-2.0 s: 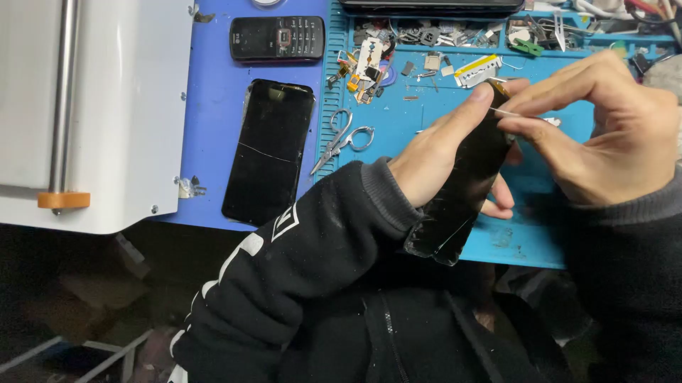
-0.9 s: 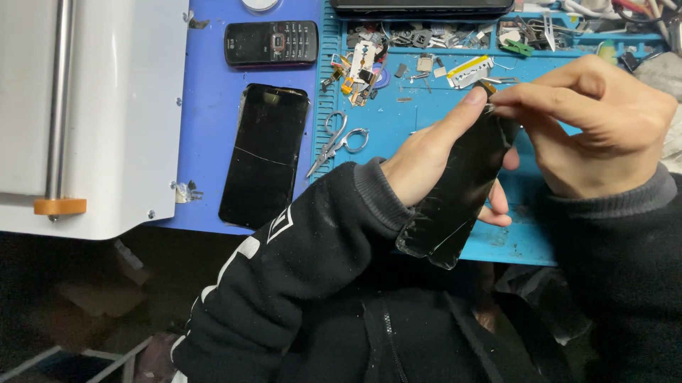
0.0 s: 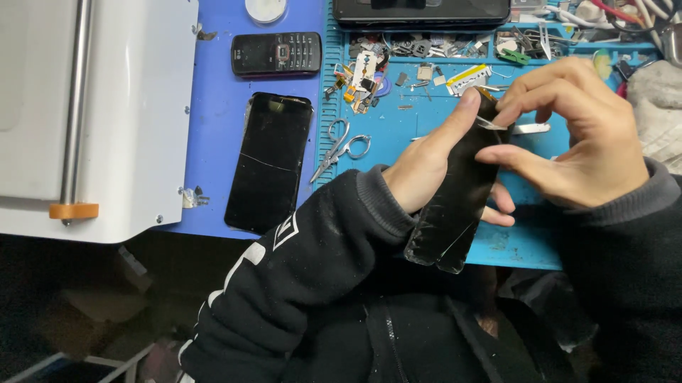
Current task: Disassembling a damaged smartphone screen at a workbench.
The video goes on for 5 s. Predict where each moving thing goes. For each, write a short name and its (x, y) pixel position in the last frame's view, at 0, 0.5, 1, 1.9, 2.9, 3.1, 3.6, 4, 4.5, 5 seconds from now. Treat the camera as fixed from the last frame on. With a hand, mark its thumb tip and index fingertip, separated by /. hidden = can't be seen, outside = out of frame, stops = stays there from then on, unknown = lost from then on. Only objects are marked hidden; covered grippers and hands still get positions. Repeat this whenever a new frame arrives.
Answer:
right hand: (490, 150)/(509, 119) (515, 105)/(526, 105) (511, 103)/(527, 96) (497, 120)/(499, 107) (483, 117)/(496, 110) (492, 119)/(503, 106) (489, 138)/(503, 96) (499, 123)/(506, 110) (501, 128)/(513, 97) (486, 127)/(500, 120)

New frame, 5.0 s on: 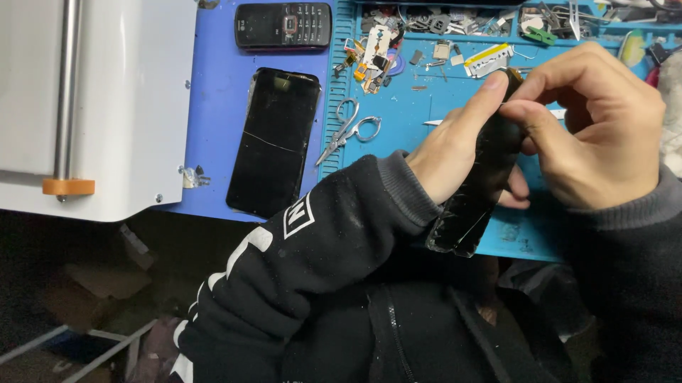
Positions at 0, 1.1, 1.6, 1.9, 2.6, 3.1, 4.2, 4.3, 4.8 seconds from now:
left hand: (491, 73)/(541, 124) (486, 65)/(552, 114) (483, 58)/(544, 113) (481, 60)/(542, 106) (485, 62)/(543, 117) (478, 65)/(544, 106) (485, 59)/(546, 109) (483, 60)/(545, 113) (477, 61)/(548, 107)
right hand: (511, 102)/(527, 96) (511, 105)/(580, 2) (533, 90)/(549, 83) (547, 80)/(568, 66) (535, 93)/(550, 82) (568, 76)/(592, 64) (541, 86)/(548, 79) (540, 89)/(545, 76) (519, 114)/(531, 79)

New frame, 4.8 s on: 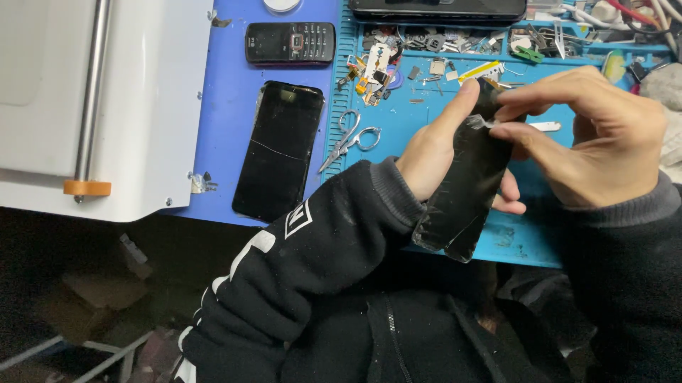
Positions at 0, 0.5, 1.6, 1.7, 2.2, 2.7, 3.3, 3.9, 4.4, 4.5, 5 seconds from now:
cracked black phone display panel with clear adhesive film: (467, 176) (474, 178) (482, 168) (490, 178) (487, 177) (478, 176) (471, 185) (474, 175) (468, 188) (467, 192) (475, 190)
left hand: (464, 79)/(531, 121) (475, 85)/(525, 135) (456, 91)/(516, 100) (454, 88)/(506, 89) (441, 85)/(507, 90) (440, 75)/(513, 91) (454, 74)/(522, 127) (479, 85)/(530, 132) (485, 103)/(525, 150) (490, 108)/(528, 151) (493, 108)/(527, 158)
right hand: (504, 127)/(512, 95) (540, 105)/(562, 99) unknown

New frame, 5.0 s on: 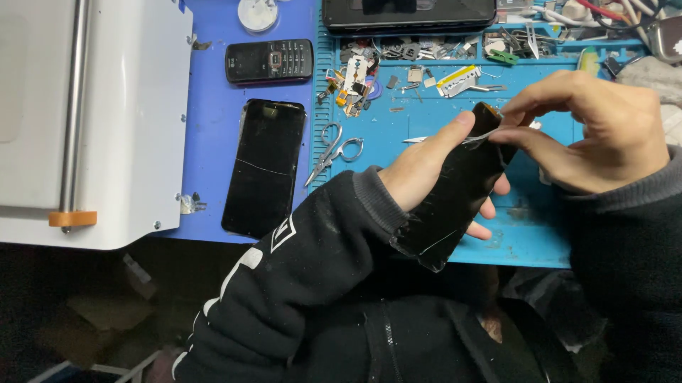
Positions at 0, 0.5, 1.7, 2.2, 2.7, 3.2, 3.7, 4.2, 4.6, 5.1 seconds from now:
cracked black phone display panel with clear adhesive film: (455, 191) (514, 48) (384, 110) (396, 119) (388, 111) (385, 114) (391, 121) (386, 119) (394, 125) (383, 121)
left hand: (463, 113)/(502, 157) (380, 59)/(474, 66) (357, 121)/(438, 87) (403, 145)/(456, 92) (373, 124)/(448, 66) (376, 139)/(442, 57) (400, 155)/(448, 71) (396, 148)/(440, 59) (415, 160)/(449, 66) (397, 150)/(441, 64)
right hand: (502, 133)/(515, 104) (600, 69)/(630, 60) (451, 159)/(463, 138) (451, 150)/(461, 146) (453, 155)/(461, 153) (452, 156)/(457, 143) (454, 153)/(473, 146) (451, 154)/(474, 147) (458, 148)/(489, 147) (461, 155)/(484, 155)

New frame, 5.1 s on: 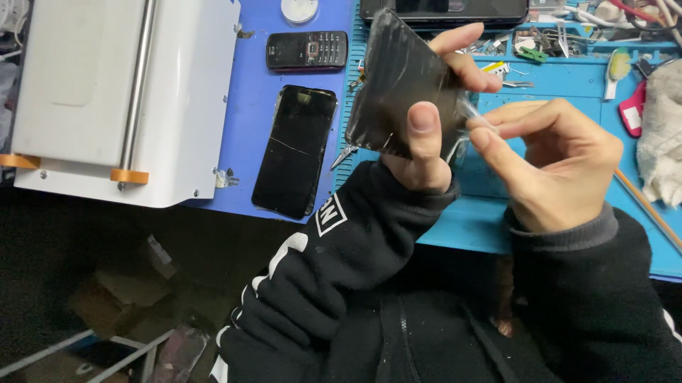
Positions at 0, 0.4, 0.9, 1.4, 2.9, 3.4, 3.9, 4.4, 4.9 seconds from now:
cracked black phone display panel with clear adhesive film: (411, 91) (428, 87) (430, 89) (431, 87) (449, 84) (422, 79) (423, 80) (457, 60) (434, 61)
left hand: (425, 113)/(467, 44) (440, 111)/(487, 57) (450, 108)/(485, 54) (458, 105)/(488, 55) (463, 112)/(498, 58) (438, 102)/(472, 46) (447, 104)/(477, 44) (438, 115)/(486, 35) (385, 77)/(490, 50)
right hand: (480, 133)/(502, 132) (477, 153)/(518, 90) (479, 143)/(528, 98) (486, 132)/(535, 110) (471, 150)/(478, 134) (472, 133)/(492, 131) (480, 127)/(500, 121) (470, 131)/(493, 130) (472, 137)/(494, 140)

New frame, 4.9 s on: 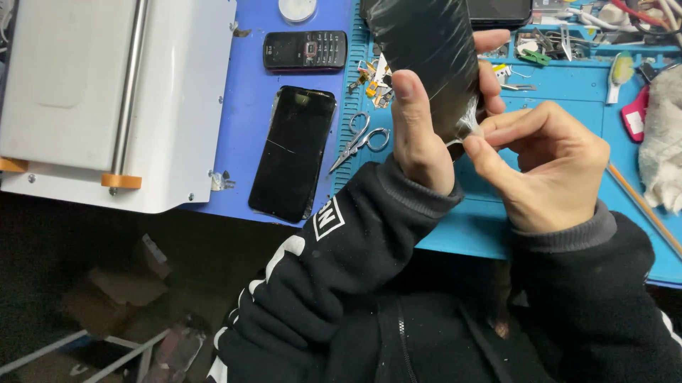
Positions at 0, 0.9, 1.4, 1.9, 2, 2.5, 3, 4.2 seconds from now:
cracked black phone display panel with clear adhesive film: (437, 64) (443, 67) (447, 76) (444, 76) (442, 77) (448, 78) (431, 71) (439, 76)
left hand: (388, 81)/(493, 54) (415, 114)/(495, 54) (434, 144)/(493, 47) (417, 136)/(497, 50) (417, 135)/(498, 49) (424, 138)/(502, 44) (412, 130)/(482, 37) (418, 136)/(495, 42)
right hand: (473, 141)/(496, 144) (465, 165)/(495, 122) (470, 141)/(477, 130) (470, 147)/(479, 143) (470, 150)/(478, 144) (469, 160)/(475, 156) (475, 144)/(485, 118) (478, 134)/(492, 129)

